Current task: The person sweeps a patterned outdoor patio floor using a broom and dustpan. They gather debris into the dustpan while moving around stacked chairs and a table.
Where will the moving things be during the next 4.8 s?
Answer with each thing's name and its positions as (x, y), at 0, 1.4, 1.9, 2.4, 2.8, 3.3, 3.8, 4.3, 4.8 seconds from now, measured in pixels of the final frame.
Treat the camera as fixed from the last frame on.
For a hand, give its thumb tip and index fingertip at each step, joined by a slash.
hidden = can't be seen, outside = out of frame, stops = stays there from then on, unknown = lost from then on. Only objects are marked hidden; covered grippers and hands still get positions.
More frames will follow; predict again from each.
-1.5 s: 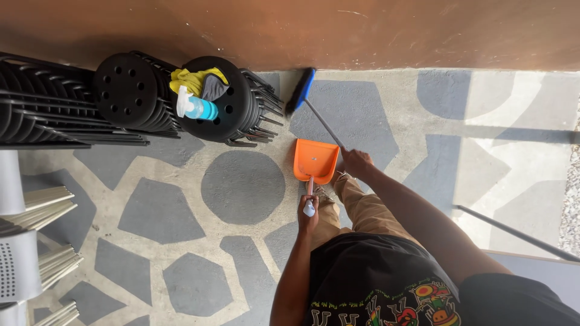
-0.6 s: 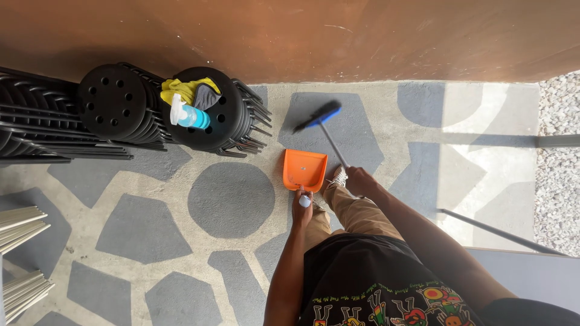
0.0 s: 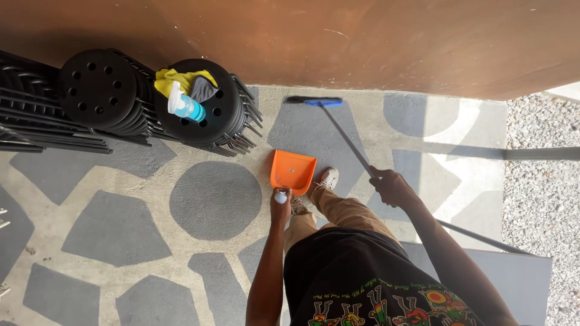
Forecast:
blue broom with black bristles and grey handle: (321, 103) (395, 141) (292, 164) (358, 159) (330, 189) (317, 209) (331, 238) (249, 204) (301, 197)
orange long-handled dustpan: (292, 173) (264, 171) (261, 173) (261, 171) (258, 186) (257, 196) (246, 198) (231, 197) (220, 196)
left hand: (291, 189)/(289, 190) (231, 198)/(231, 190) (242, 186)/(242, 181) (227, 200)/(227, 201) (224, 199)/(224, 199) (228, 200)/(225, 202) (202, 202)/(199, 204) (205, 200)/(204, 201) (198, 210)/(197, 212)
right hand: (372, 182)/(370, 171) (405, 210)/(406, 204) (348, 223)/(347, 215) (388, 245)/(386, 237) (350, 252)/(346, 249) (337, 314)/(337, 299) (298, 294)/(300, 290) (275, 307)/(278, 296) (284, 271)/(288, 263)

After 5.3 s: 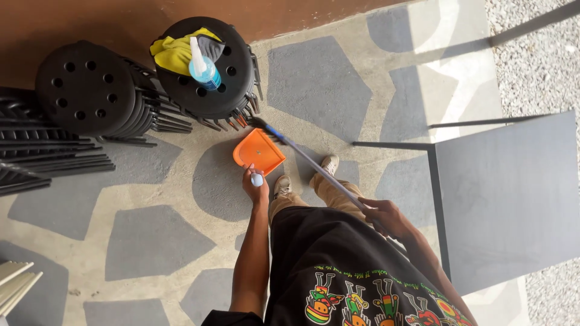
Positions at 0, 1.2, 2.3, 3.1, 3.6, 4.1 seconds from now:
blue broom with black bristles and grey handle: (277, 135) (311, 56) (344, 30) (306, 137) (370, 123) (322, 141)
orange long-handled dustpan: (258, 154) (302, 108) (305, 127) (280, 160) (279, 166) (279, 165)
left hand: (259, 171)/(261, 172) (323, 142)/(326, 139) (281, 174)/(278, 165) (258, 191)/(257, 180) (254, 190)/(247, 180) (259, 183)/(256, 177)
right hand: (364, 207)/(359, 200) (387, 121)/(377, 110) (385, 119)/(379, 105) (379, 197)/(372, 189) (368, 202)/(369, 197) (381, 206)/(375, 197)

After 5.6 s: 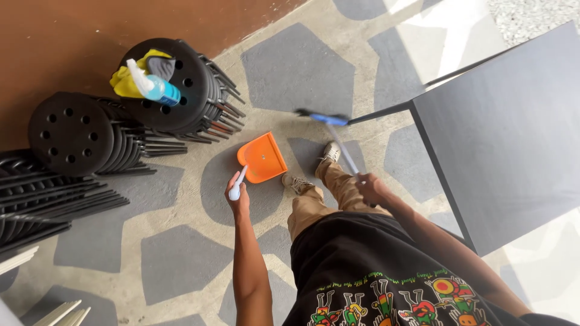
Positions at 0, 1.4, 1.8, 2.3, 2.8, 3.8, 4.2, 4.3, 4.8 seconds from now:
blue broom with black bristles and grey handle: (327, 120) (418, 159) (414, 142) (420, 171) (403, 161) (379, 174) (395, 152) (411, 150) (369, 174)
orange long-handled dustpan: (261, 159) (358, 164) (371, 182) (358, 175) (356, 172) (362, 177) stops
left hand: (243, 182)/(239, 171) (324, 200)/(321, 203) (331, 202)/(328, 206) (338, 206)/(333, 207) (342, 209)/(338, 208) (354, 198)/(356, 196) (348, 204)/(351, 201) (348, 205)/(351, 202) (355, 198)/(358, 197)
right hand: (365, 178)/(360, 182) (416, 181)/(417, 170) (425, 235)/(424, 223) (414, 195)/(415, 186) (432, 263)/(430, 249) (451, 265)/(443, 255) (463, 256)/(455, 244) (459, 249)/(454, 237) (454, 267)/(446, 257)

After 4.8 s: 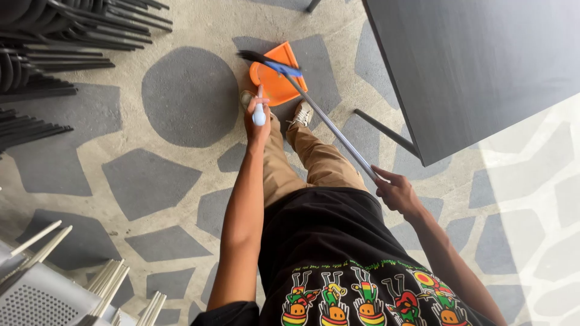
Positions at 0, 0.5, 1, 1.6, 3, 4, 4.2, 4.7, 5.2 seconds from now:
blue broom with black bristles and grey handle: (284, 71) (363, 55) (304, 86) (311, 114) (212, 109) (186, 81) (147, 95) (131, 26) (179, 77)
orange long-handled dustpan: (275, 80) (267, 86) (242, 92) (223, 106) (173, 129) (158, 106) (153, 109) (149, 115) (152, 121)
left hand: (268, 105)/(271, 102) (231, 112)/(232, 106) (229, 112)/(231, 108) (200, 116)/(204, 115) (155, 149)/(156, 148) (139, 126)/(141, 126) (135, 126)/(138, 126) (149, 145)/(150, 145) (145, 144)/(146, 144)
right hand: (377, 178)/(373, 168) (383, 174)/(385, 170) (339, 186)/(335, 186) (325, 218)/(329, 211) (277, 190)/(280, 187) (258, 164)/(262, 161) (255, 186)/(261, 176) (223, 116)/(221, 98) (269, 167)/(268, 151)

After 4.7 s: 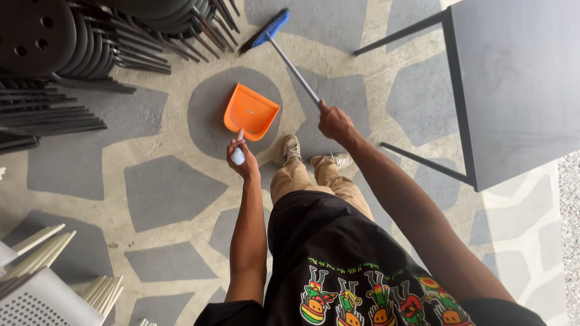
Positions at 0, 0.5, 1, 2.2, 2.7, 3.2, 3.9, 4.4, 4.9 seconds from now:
blue broom with black bristles and grey handle: (267, 34) (290, 83) (308, 78) (283, 130) (372, 111) (316, 120) (451, 189) (480, 269) (548, 271)
orange long-handled dustpan: (250, 113) (250, 119) (255, 124) (262, 126) (279, 125) (299, 122) (354, 164) (412, 193) (428, 179)
left hand: (242, 141)/(244, 141) (237, 140)/(240, 140) (244, 144)/(247, 143) (247, 139)/(252, 133) (264, 139)/(268, 134) (291, 135)/(296, 136) (323, 168)/(329, 166) (348, 206)/(351, 203) (376, 231)/(372, 227)
right hand: (324, 123)/(322, 107) (360, 174)/(357, 159) (349, 156)/(347, 149) (372, 222)/(365, 215) (399, 201)/(398, 193) (377, 216)/(374, 208) (448, 289)/(439, 275) outside outside

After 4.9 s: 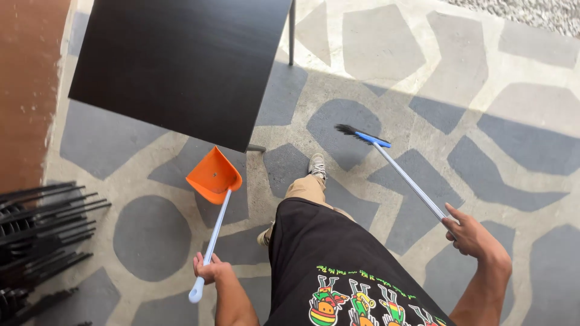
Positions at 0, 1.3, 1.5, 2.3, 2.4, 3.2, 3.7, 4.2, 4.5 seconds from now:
blue broom with black bristles and grey handle: (372, 140) (406, 43) (404, 31) outside outside outside outside outside outside
orange long-handled dustpan: (215, 177) (328, 152) (333, 124) (352, 12) (351, 3) outside outside outside outside
left hand: (202, 260)/(196, 260) (361, 212)/(357, 212) (366, 192)/(359, 190) (354, 58)/(355, 53) (355, 42)/(356, 36) outside outside outside outside
right hand: (443, 223)/(437, 212) (529, 35)/(514, 27) (544, 1)/outside outside outside outside outside outside outside

